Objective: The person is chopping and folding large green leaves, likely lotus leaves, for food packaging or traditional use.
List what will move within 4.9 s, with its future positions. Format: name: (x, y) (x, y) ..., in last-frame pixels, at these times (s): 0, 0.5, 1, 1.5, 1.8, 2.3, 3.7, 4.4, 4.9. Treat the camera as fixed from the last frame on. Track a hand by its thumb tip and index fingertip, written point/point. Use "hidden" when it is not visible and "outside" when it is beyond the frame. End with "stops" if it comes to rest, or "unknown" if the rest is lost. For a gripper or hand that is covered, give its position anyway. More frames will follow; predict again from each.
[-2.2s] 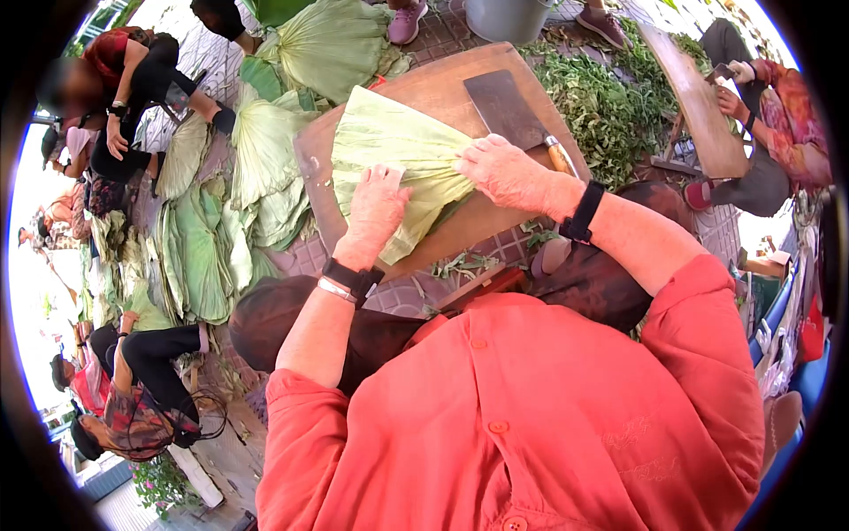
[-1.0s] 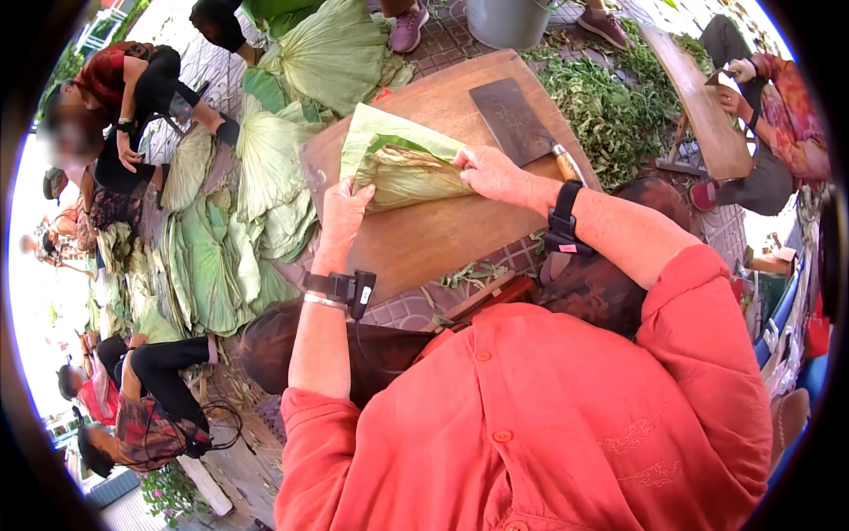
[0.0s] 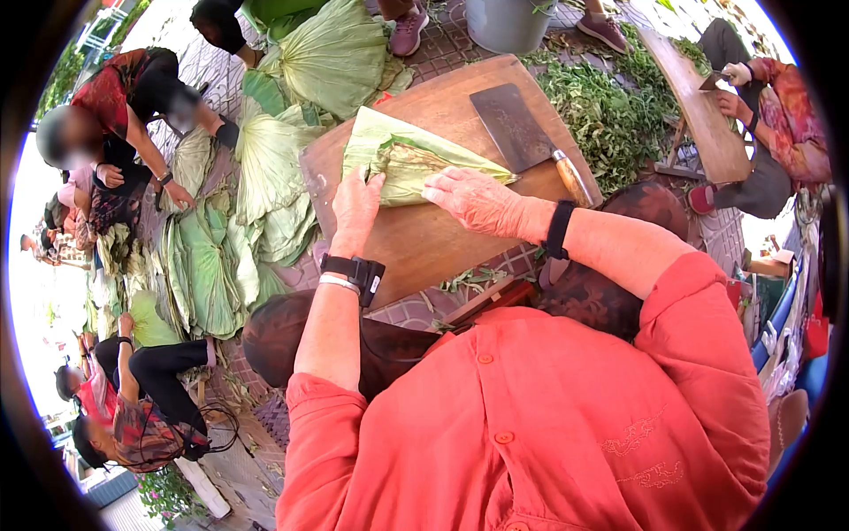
left hand: (381, 176)/(368, 176) (357, 183)/(347, 169) (377, 211)/(380, 201) (379, 200)/(376, 202) (379, 199)/(375, 200) (381, 200)/(374, 190) stops

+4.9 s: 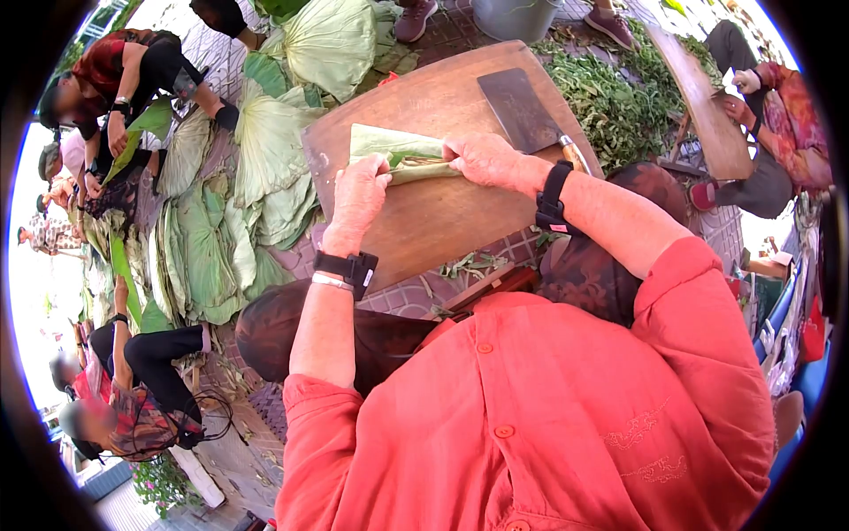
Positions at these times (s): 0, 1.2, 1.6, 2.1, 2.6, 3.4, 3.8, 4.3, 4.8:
pale green lotus leaf: (411, 155) (411, 158) (414, 158) (417, 156) (416, 155) (422, 163) (429, 168) (431, 136) (435, 124)
left hand: (387, 179)/(384, 172) (385, 181)/(385, 172) (384, 177)/(383, 170) (385, 164)/(382, 157) (381, 169)/(386, 161) (383, 154)/(378, 147) (410, 154)/(399, 143) (433, 164)/(427, 133) (448, 171)/(442, 136)
right hand: (455, 166)/(453, 160) (454, 171)/(453, 163) (453, 166)/(455, 161) (453, 158)/(454, 151) (451, 166)/(450, 156) (452, 167)/(454, 159) (452, 177)/(451, 173) (459, 210)/(459, 197) (527, 152)/(531, 140)

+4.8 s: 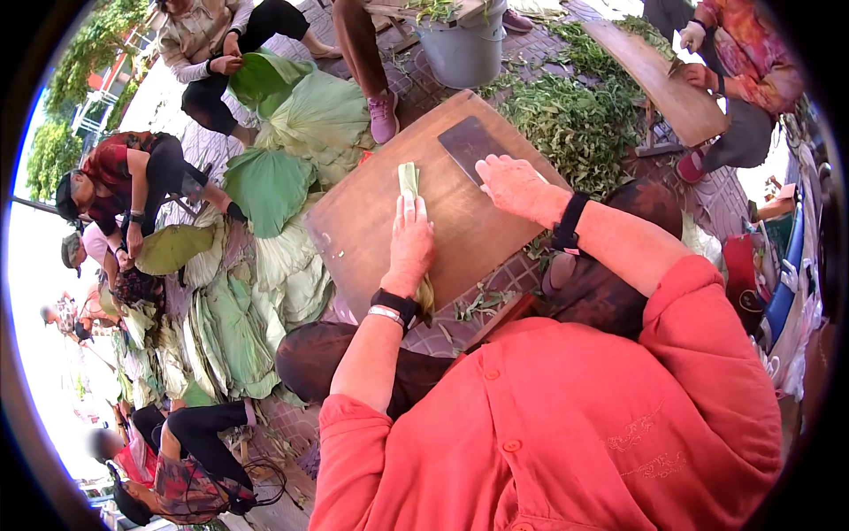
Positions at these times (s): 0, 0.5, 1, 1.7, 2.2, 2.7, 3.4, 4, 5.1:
pale green lotus leaf: (409, 189) (412, 188) (418, 199) (418, 190) (414, 181) (419, 179) (421, 175) (423, 276) (425, 290)
cleaver with wooden handle: (474, 150) (485, 164) (461, 77) (409, 88) (414, 139) (420, 147) (427, 143) (417, 160) (410, 158)
left hand: (429, 226)/(417, 197) (428, 228)/(422, 201) (428, 226)/(423, 204) (429, 221)/(424, 198) (426, 210)/(422, 188) (429, 201)/(427, 179) stops
right hand: (489, 191)/(489, 179) (526, 187)/(526, 175) (516, 133)/(510, 109) (452, 119)/(441, 107) (457, 153)/(459, 147) (466, 170)/(466, 164) (469, 158)/(468, 153) (466, 164)/(463, 161) (453, 163)/(456, 160)

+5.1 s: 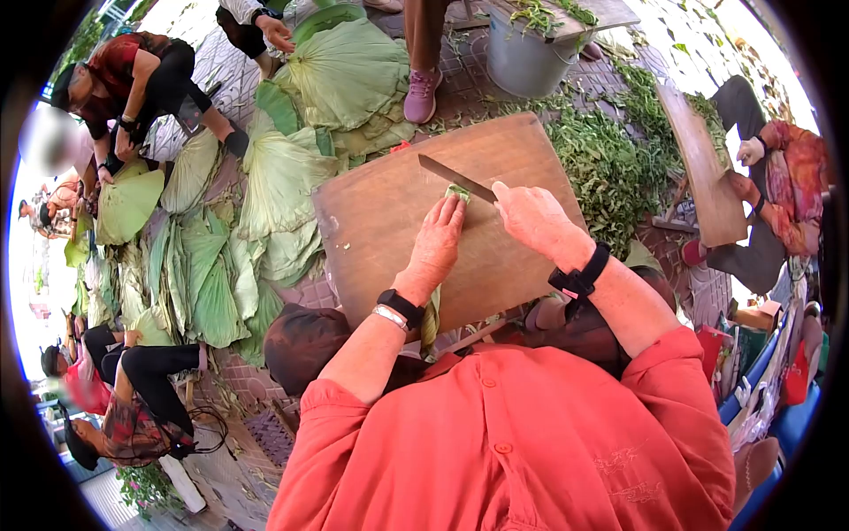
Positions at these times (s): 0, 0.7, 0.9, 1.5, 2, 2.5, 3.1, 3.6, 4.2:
cleaver with wooden handle: (462, 181) (438, 172) (445, 189) (424, 175) (444, 193) (444, 189) (426, 181) (439, 197) (443, 196)
left hand: (454, 229)/(461, 200) (453, 236)/(459, 205) (454, 235)/(459, 205) (455, 235)/(460, 208) (455, 234)/(457, 213) stops
right hand: (504, 204)/(508, 201) (477, 197)/(482, 192) (489, 210)/(494, 204) (465, 199)/(470, 193) (485, 212)/(490, 208) (484, 210)/(491, 203) (466, 204)/(472, 198) (480, 218)/(486, 210) (488, 212)/(490, 208)

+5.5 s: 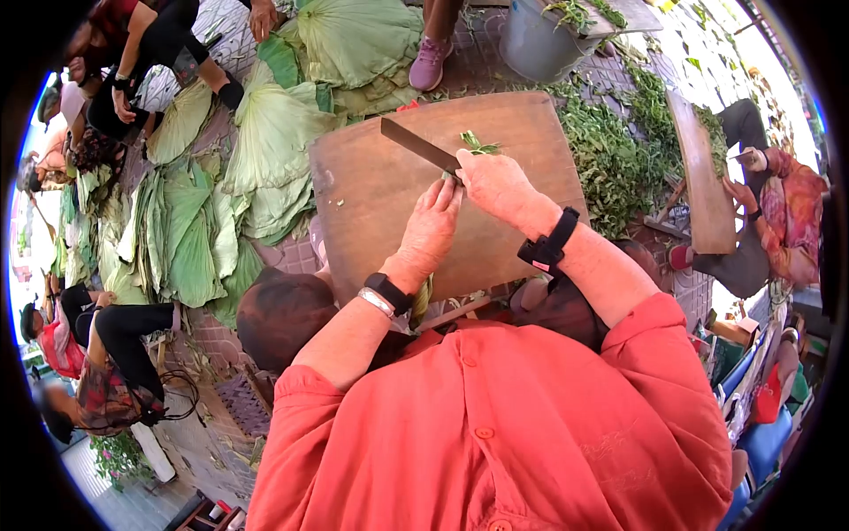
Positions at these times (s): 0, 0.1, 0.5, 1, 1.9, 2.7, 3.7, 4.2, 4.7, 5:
cleaver with wooden handle: (426, 150) (438, 151) (438, 169) (448, 157) (443, 176) (440, 179) (432, 186) (436, 175) (411, 182) (445, 161)
left hand: (443, 218)/(457, 187) (442, 219)/(456, 187) (442, 218)/(455, 187) (440, 221)/(454, 190) (441, 226)/(450, 194) (437, 224)/(449, 196) (435, 231)/(448, 202) (438, 230)/(446, 205) (437, 234)/(446, 207) (441, 243)/(450, 209)
right hand: (468, 176)/(474, 171) (480, 177)/(485, 174) (485, 188)/(488, 186) (488, 181)/(494, 178) (490, 194)/(492, 193) (487, 200)/(489, 196) (482, 208)/(482, 204) (478, 199)/(482, 196) (459, 205)/(461, 201) (471, 184)/(480, 182)

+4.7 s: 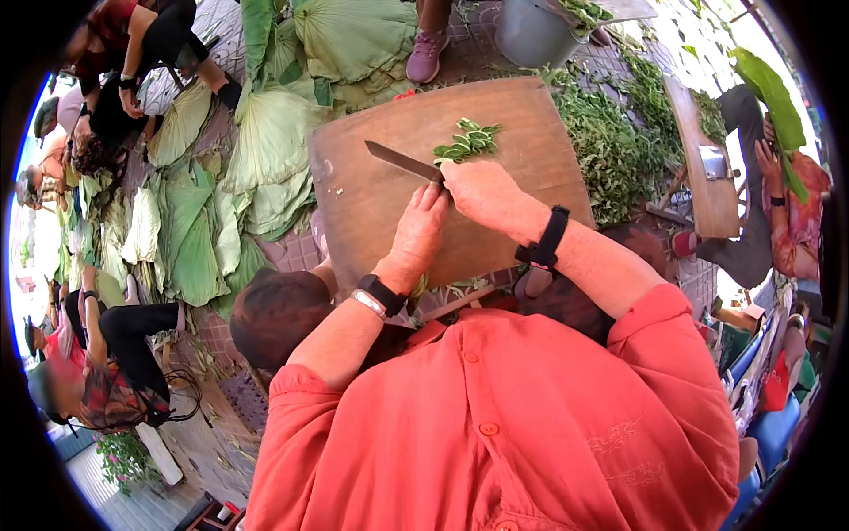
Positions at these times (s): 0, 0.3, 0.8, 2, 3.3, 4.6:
pale green lotus leaf: (421, 284) (423, 285) (435, 262) (462, 204) (482, 156) (466, 159)
cleaver with wooden handle: (409, 165) (442, 144) (586, 101) (501, 149) (499, 145) (482, 145)
bunch of sliced leaf strips: (468, 142) (485, 132) hidden hidden hidden hidden
left hand: (437, 218)/(445, 190) (441, 226)/(449, 191) (454, 198)/(470, 168) (345, 107)/(356, 101) (476, 196)/(484, 172) (459, 195)/(473, 175)
right hand: (457, 186)/(459, 182) (469, 166)/(478, 164) (596, 133)/(600, 137) (535, 176)/(531, 173) (536, 179)/(536, 177) (522, 167)/(530, 164)

